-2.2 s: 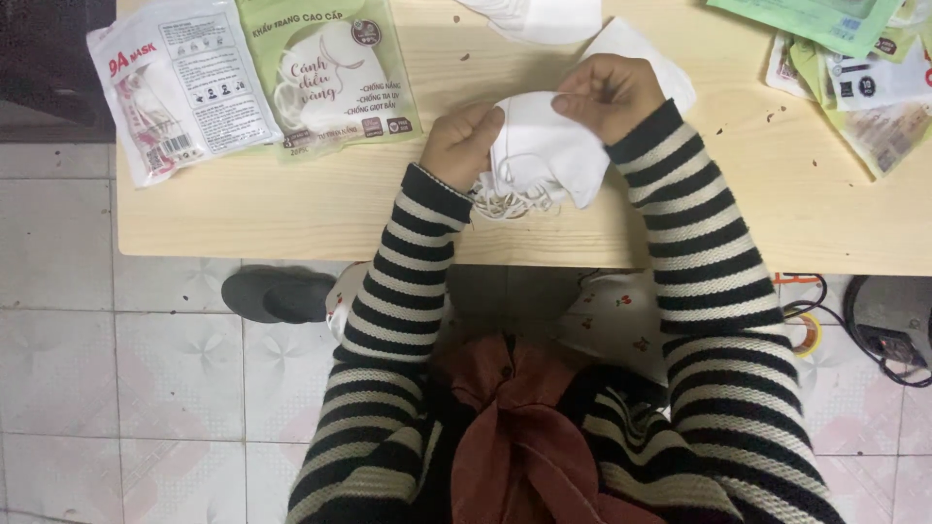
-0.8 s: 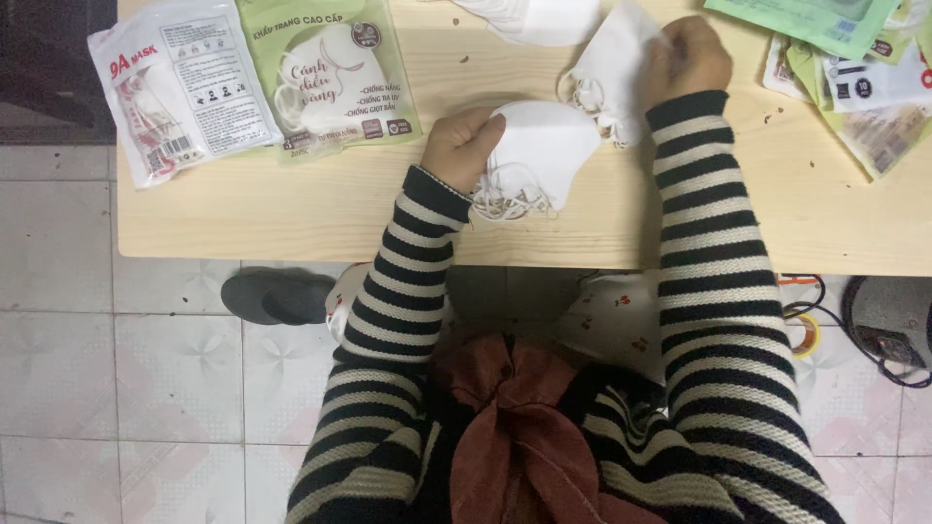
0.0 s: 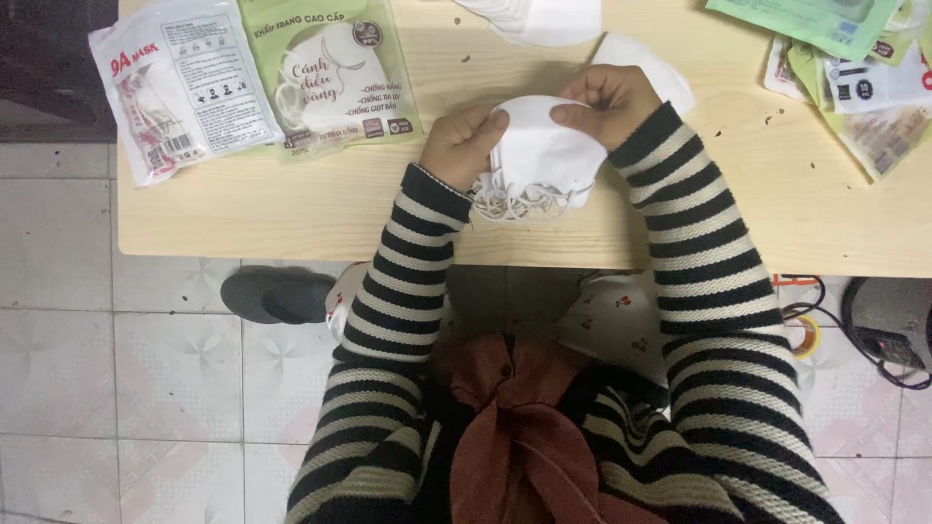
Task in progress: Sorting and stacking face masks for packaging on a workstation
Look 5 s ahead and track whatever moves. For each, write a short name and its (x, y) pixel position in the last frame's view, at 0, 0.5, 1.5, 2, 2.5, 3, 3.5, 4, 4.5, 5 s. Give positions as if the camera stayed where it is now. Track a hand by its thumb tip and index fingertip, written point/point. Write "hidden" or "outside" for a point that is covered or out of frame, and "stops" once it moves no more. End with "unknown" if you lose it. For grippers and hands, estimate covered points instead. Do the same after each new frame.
stack of white face masks: (536, 160) (537, 154) (533, 157) (519, 174) (526, 164) (523, 158) (514, 169) (530, 159) stops
white face mask: (647, 64) (647, 64) (620, 67) (555, 149) (538, 148) (524, 148) (537, 122) (535, 152) hidden hidden
white face mask: hidden hidden hidden (647, 77) (647, 77) (647, 77) (647, 77) (647, 77) (647, 77) (615, 88)
left hand: (504, 113)/(521, 118) (504, 117)/(521, 108) (495, 128)/(515, 121) (497, 105)/(500, 138) (489, 100)/(513, 107) (487, 100)/(506, 100) (483, 99)/(505, 94) (503, 115)/(514, 113) (486, 136)/(495, 87) (493, 133)/(510, 133)
right hand: (550, 111)/(560, 109) (617, 77)/(660, 42) (642, 39)/(663, 20) (572, 105)/(570, 91) (550, 106)/(553, 94) (535, 101)/(546, 106) (570, 73)/(583, 78) (538, 106)/(552, 104) (626, 90)/(663, 53) (627, 87)/(654, 51)

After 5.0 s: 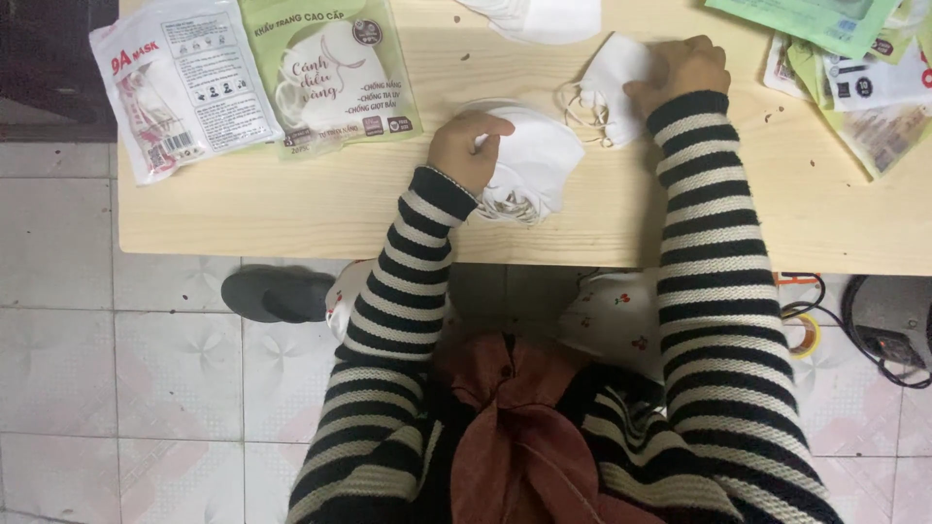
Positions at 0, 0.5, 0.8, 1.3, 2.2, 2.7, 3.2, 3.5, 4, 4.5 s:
stack of white face masks: (530, 157) (529, 155) (531, 157) (526, 171) (526, 149) (514, 150) (527, 156) (532, 143) (529, 143) (507, 152)
white face mask: (615, 84) (615, 81) (608, 81) (533, 158) (526, 142) hidden hidden hidden hidden hidden
white face mask: hidden hidden hidden (640, 67) (616, 82) (593, 89) (534, 144) (536, 135) hidden hidden
white face mask: hidden hidden hidden hidden hidden hidden (647, 76) (635, 81) (620, 89) (578, 110)
left hand: (493, 132)/(511, 132) (493, 133)/(510, 132) (494, 136)/(510, 131) (505, 103)/(491, 155) (484, 104)/(497, 92) (479, 103)/(497, 98) (493, 107)/(513, 98) (485, 100)/(506, 98) (481, 101)/(503, 91) (477, 101)/(497, 96)
right hand: (628, 86)/(655, 50) (635, 85)/(656, 76) (656, 46)/(651, 43) (546, 119)/(549, 118) (631, 81)/(659, 51) (611, 49)/(622, 48) (540, 106)/(555, 105) (601, 55)/(603, 63) (634, 79)/(653, 68) (584, 78)/(589, 78)

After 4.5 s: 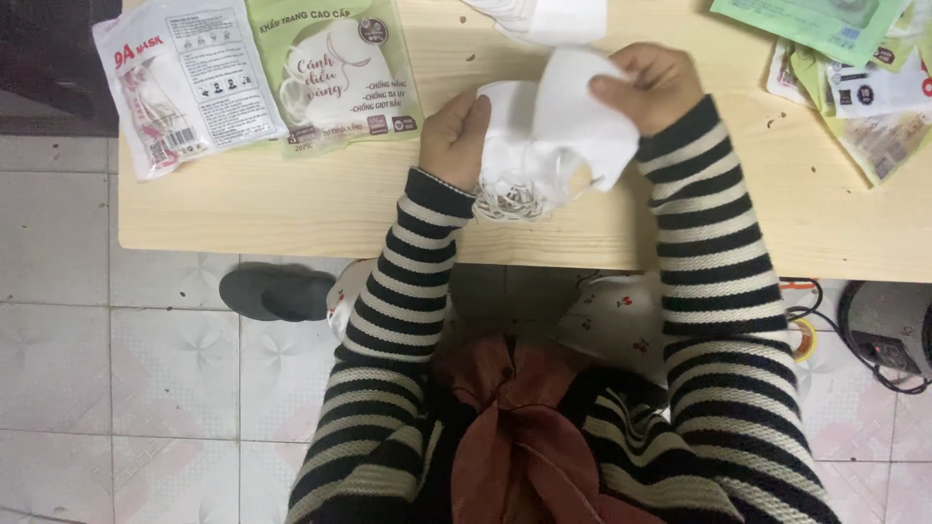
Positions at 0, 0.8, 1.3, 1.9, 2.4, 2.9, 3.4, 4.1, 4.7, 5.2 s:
stack of white face masks: (513, 151) (455, 73) (420, 68) (484, 109) (471, 96) (459, 98) (514, 146) (494, 120) stops
white face mask: (585, 111) (454, 73) (418, 67) (483, 109) (470, 96) (459, 98) hidden hidden hidden hidden
white face mask: hidden hidden hidden (570, 64) (572, 74) (573, 66) (526, 140) (494, 120) hidden hidden
left hand: (484, 100)/(504, 95) (391, 70)/(401, 65) (350, 68)/(370, 53) (431, 81)/(452, 81) (422, 80)/(434, 65) (420, 81)/(432, 67) (479, 103)/(494, 89) (457, 94)/(467, 75) stops
right hand: (591, 79)/(596, 79) (544, 108)/(550, 82) (546, 110)/(566, 46) (605, 40)/(609, 27) (603, 48)/(601, 36) (615, 18)/(620, 26) (536, 99)/(551, 98) (585, 87)/(615, 42) (624, 36)/(638, 37) (620, 45)/(628, 30)

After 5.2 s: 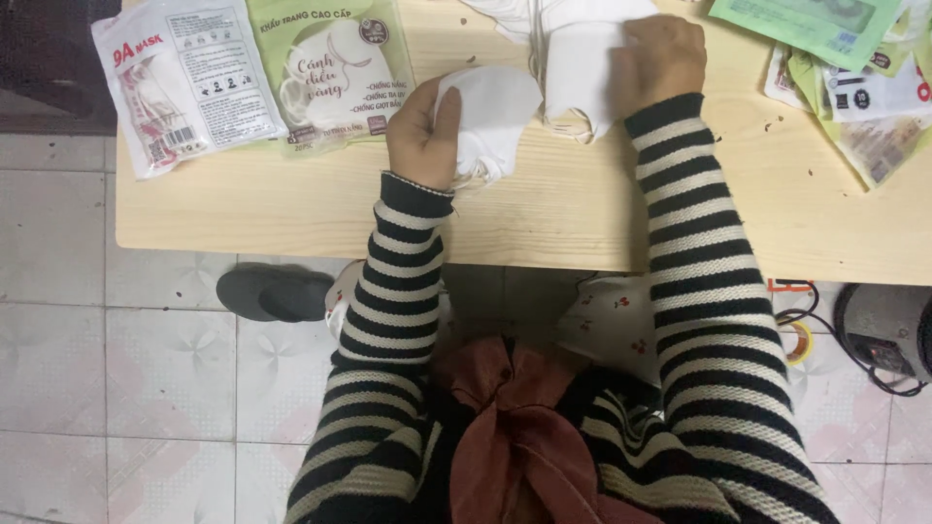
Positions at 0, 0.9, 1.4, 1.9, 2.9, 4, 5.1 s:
stack of white face masks: (489, 116) (484, 118) (521, 149) (526, 140) (522, 140) (515, 120) (522, 130)
white face mask: (585, 70) (574, 87) (527, 143) (529, 137) hidden hidden hidden
white face mask: hidden hidden (602, 56) (590, 67) (525, 135) (515, 117) hidden
left hand: (451, 93)/(462, 76) (456, 94)/(466, 75) (487, 109)/(498, 91) (484, 108)/(494, 86) (482, 105)/(488, 85) (486, 110)/(495, 95) (490, 110)/(496, 101)
right hand: (619, 47)/(627, 33) (591, 63)/(603, 63) (536, 121)/(550, 120) (595, 80)/(639, 27) (549, 104)/(563, 107) (577, 49)/outside (567, 62)/(572, 67)

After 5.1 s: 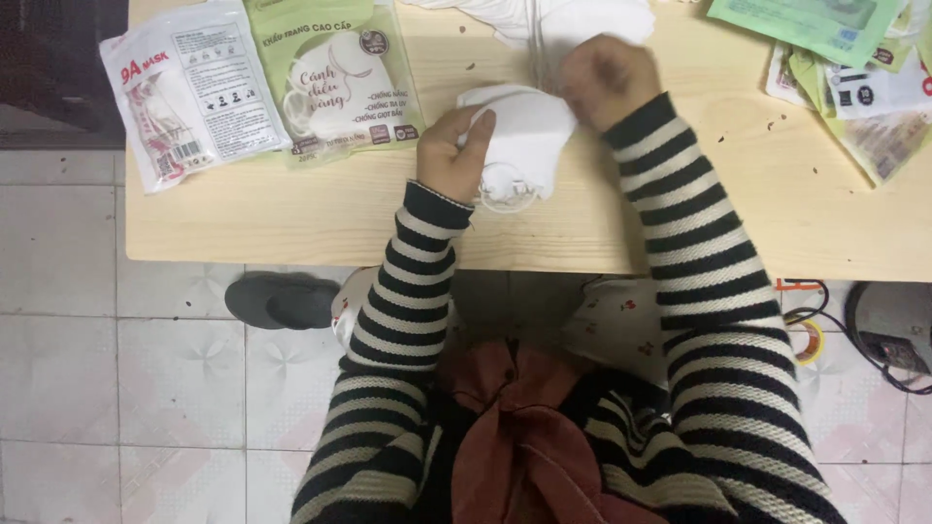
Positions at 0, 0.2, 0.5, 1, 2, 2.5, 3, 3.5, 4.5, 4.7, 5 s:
stack of white face masks: (521, 137) (528, 146) (529, 148) (523, 142) (530, 145) (542, 159) (529, 155) (531, 141) (519, 128) (515, 126) (510, 129)
white face mask: hidden hidden (572, 38) (588, 61) (535, 139) (545, 153) hidden hidden hidden hidden hidden
white face mask: hidden hidden hidden hidden hidden (584, 55) (597, 50) (537, 129) (522, 123) hidden hidden
left hand: (489, 117)/(495, 108) (498, 123)/(505, 111) (498, 123)/(508, 114) (492, 117)/(498, 110) (486, 110)/(502, 105) (509, 129)/(522, 119) (494, 125)/(500, 109) (477, 104)/(494, 95) (465, 103)/(479, 87) (461, 102)/(473, 88) (452, 100)/(464, 84)
right hand: (565, 68)/(570, 73) (589, 43)/(602, 13) (577, 50)/outside (635, 30)/(633, 25) (551, 89)/(561, 94) (582, 71)/(623, 6) (647, 5)/(647, 13) (555, 80)/(571, 82) (597, 57)/outside (627, 38)/(643, 19) outside

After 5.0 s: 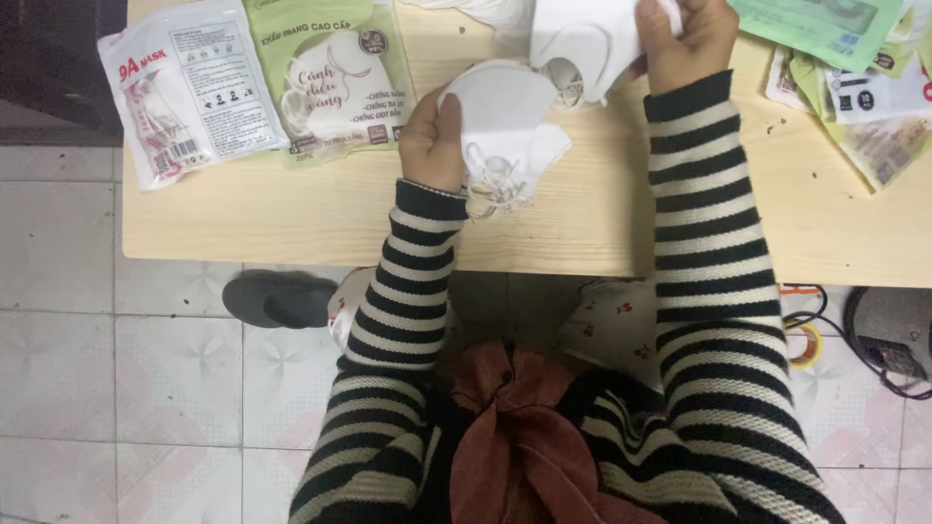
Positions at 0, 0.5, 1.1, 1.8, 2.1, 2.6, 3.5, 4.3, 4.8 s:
stack of white face masks: (507, 128) (508, 134) (450, 78) (439, 72) (448, 72) (471, 98) (519, 131) (517, 130) (474, 100)
white face mask: (588, 38) (520, 108) (450, 78) (439, 72) (449, 72) (471, 98) hidden hidden hidden
left hand: (448, 98)/(462, 82) (458, 98)/(466, 78) (393, 87)/(399, 62) (375, 86)/(380, 61) (384, 87)/(389, 62) (419, 93)/(425, 69) (468, 106)/(477, 86) (476, 124)/(489, 97) (443, 102)/(446, 81)
right hand: outside (551, 73)/(563, 80) (529, 109)/(551, 95) (538, 132)/(536, 97) (626, 54)/(640, 42) (652, 16)/(637, 9) (554, 89)/(559, 105) (552, 70)/(560, 58) (581, 74)/(624, 6)

